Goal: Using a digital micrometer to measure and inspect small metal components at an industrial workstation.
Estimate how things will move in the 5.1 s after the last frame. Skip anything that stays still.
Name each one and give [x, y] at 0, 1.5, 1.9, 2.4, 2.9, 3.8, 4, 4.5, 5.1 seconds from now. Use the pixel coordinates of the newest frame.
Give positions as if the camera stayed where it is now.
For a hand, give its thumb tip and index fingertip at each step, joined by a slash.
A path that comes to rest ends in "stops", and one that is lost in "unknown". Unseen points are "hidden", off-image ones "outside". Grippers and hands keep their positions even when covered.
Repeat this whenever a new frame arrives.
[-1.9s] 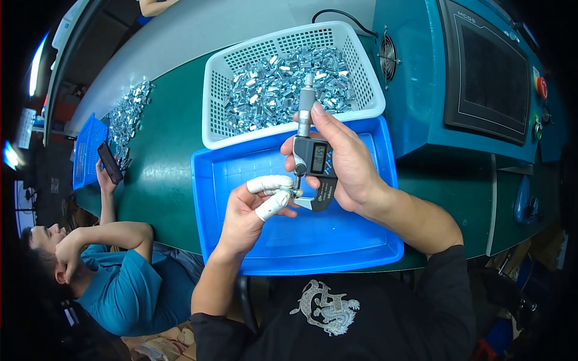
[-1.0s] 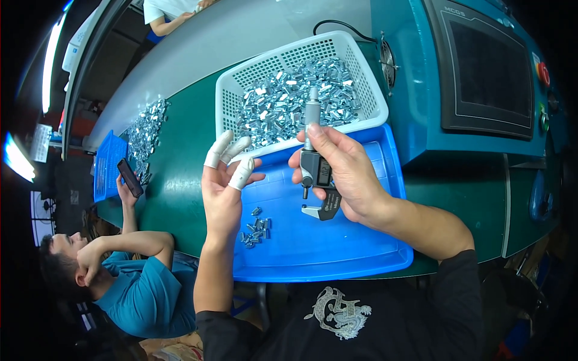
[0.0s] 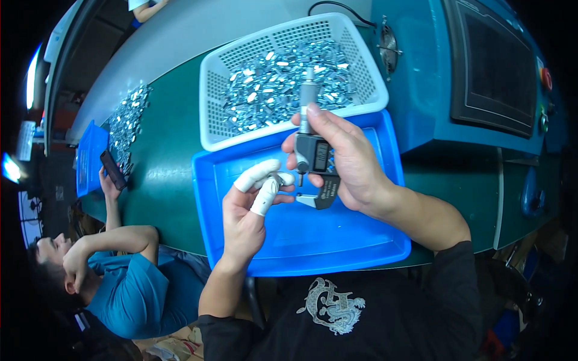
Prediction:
small silver metal part: [279, 180] [297, 194] hidden hidden hidden hidden hidden hidden hidden
left hand: [273, 184]/[277, 166] [287, 197]/[292, 181] [278, 158]/[280, 144] [241, 216]/[243, 198] [243, 210]/[240, 201] [287, 197]/[286, 177] [287, 199]/[287, 178] [287, 196]/[290, 182] [254, 166]/[247, 147]
right hand: [317, 105]/[294, 122] [322, 97]/[301, 122] [328, 97]/[299, 111] [326, 97]/[298, 112] [323, 101]/[296, 117] [322, 102]/[296, 118] [318, 103]/[299, 120] [316, 103]/[295, 124] [326, 98]/[298, 113]

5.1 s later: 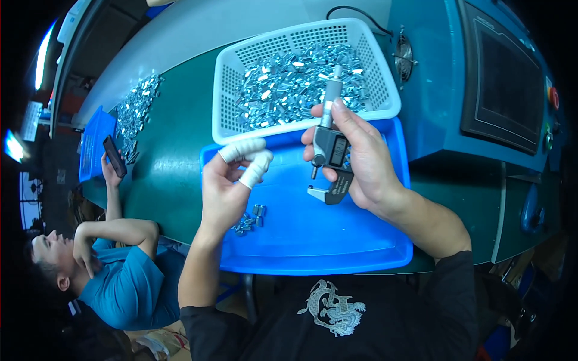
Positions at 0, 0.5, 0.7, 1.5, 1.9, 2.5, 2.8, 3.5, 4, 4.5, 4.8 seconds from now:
small silver metal part: hidden hidden hidden hidden hidden hidden hidden hidden [300, 179] [306, 188] [308, 189]
left hand: [265, 161]/[260, 142] [255, 211]/[253, 201] [259, 203]/[257, 195] [301, 191]/[304, 177] [300, 193]/[305, 176] [298, 189]/[302, 177] [275, 130]/[273, 113] [272, 211]/[266, 203] [297, 181]/[301, 168] [302, 193]/[305, 178] [303, 195]/[308, 178]

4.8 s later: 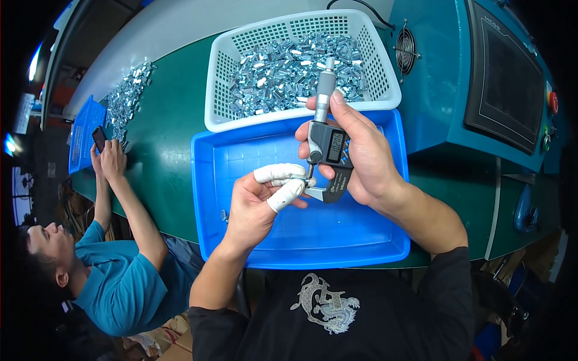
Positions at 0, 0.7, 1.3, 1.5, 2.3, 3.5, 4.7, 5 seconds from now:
digital micrometer: [328, 144] [325, 142] [345, 136] [343, 134] [331, 139] [328, 145] stops
small silver metal part: hidden hidden hidden hidden [259, 180] [307, 181] hidden hidden
left hand: [298, 187]/[303, 169] [292, 180]/[300, 171] [304, 134]/[298, 112] [272, 196]/[262, 172] [269, 190]/[268, 176] [295, 181]/[301, 168] [279, 154]/[279, 138] [253, 167]/[248, 144]
right hand: [342, 92]/[307, 103] [336, 91]/[313, 107] [358, 90]/[332, 97] [353, 86]/[327, 95] [341, 91]/[314, 103] [343, 92]/[309, 105] stops

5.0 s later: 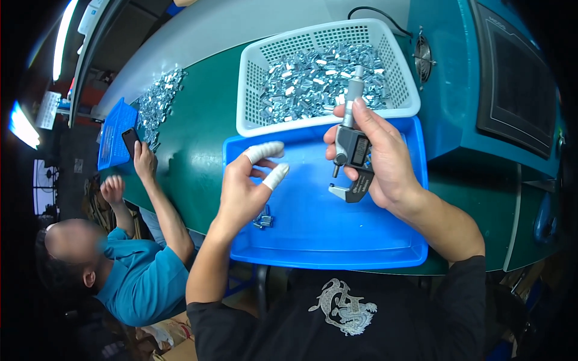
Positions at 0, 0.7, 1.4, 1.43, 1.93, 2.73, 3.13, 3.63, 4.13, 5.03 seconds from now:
left hand: [282, 169]/[278, 148] [280, 193]/[280, 181] [322, 184]/[324, 165] [322, 184]/[324, 166] [320, 184]/[323, 167] [301, 137]/[301, 119] [272, 202]/[262, 181] [266, 222]/[253, 203] [298, 201]/[292, 174] [314, 179]/[316, 159]

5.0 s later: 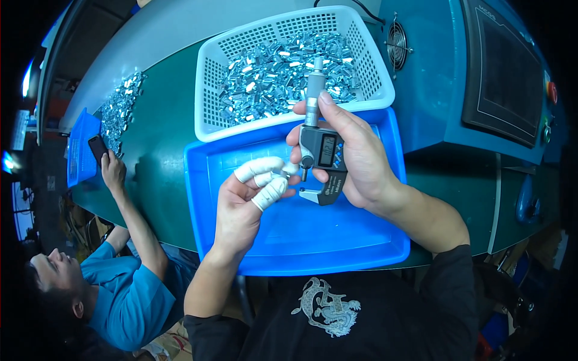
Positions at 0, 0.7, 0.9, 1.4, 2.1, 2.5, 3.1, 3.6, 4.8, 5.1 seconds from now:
digital micrometer: [319, 148] [320, 147] [320, 148] [311, 152] [310, 148] [310, 146] [326, 137] stops
small silver metal part: [283, 175] [298, 184] [297, 183] [292, 191] hidden hidden [300, 174] [302, 175] hidden hidden
left hand: [281, 185]/[281, 162] [293, 193]/[293, 173] [292, 192]/[293, 172] [280, 189]/[286, 179] [356, 133]/[361, 118] [271, 183]/[265, 167] [290, 180]/[294, 161] [293, 181]/[297, 163] [262, 181]/[261, 163] [267, 182]/[269, 169]
right hand: [331, 93]/[295, 110] [331, 93]/[300, 110] [329, 93]/[302, 111] [320, 98]/[293, 117] [248, 83]/[239, 92] [319, 96]/[295, 107] [337, 86]/[305, 100] [334, 90]/[309, 104] [332, 92]/[302, 104] [331, 89]/[303, 103]

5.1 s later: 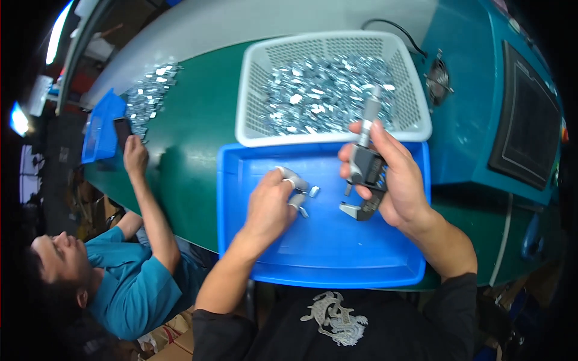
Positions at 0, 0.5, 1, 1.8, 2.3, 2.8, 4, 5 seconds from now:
digital micrometer: [366, 168] [371, 174] [363, 170] [363, 171] [358, 179] [368, 163] stops
small silver metal part: [314, 196] [337, 202] [336, 200] [337, 201] hidden hidden hidden hidden
left hand: [300, 197]/[303, 185] [331, 208]/[335, 191] [327, 206]/[332, 191] [330, 208]/[336, 188] [318, 193]/[319, 180] [319, 207]/[303, 194] [335, 194]/[339, 178] [331, 193]/[335, 179]
right hand: [380, 122]/[351, 129] [385, 130]/[359, 135] [384, 125]/[349, 128] [376, 126]/[354, 135] [373, 132]/[342, 143] [385, 117]/[356, 126] [389, 119]/[358, 124] [385, 120]/[360, 130]

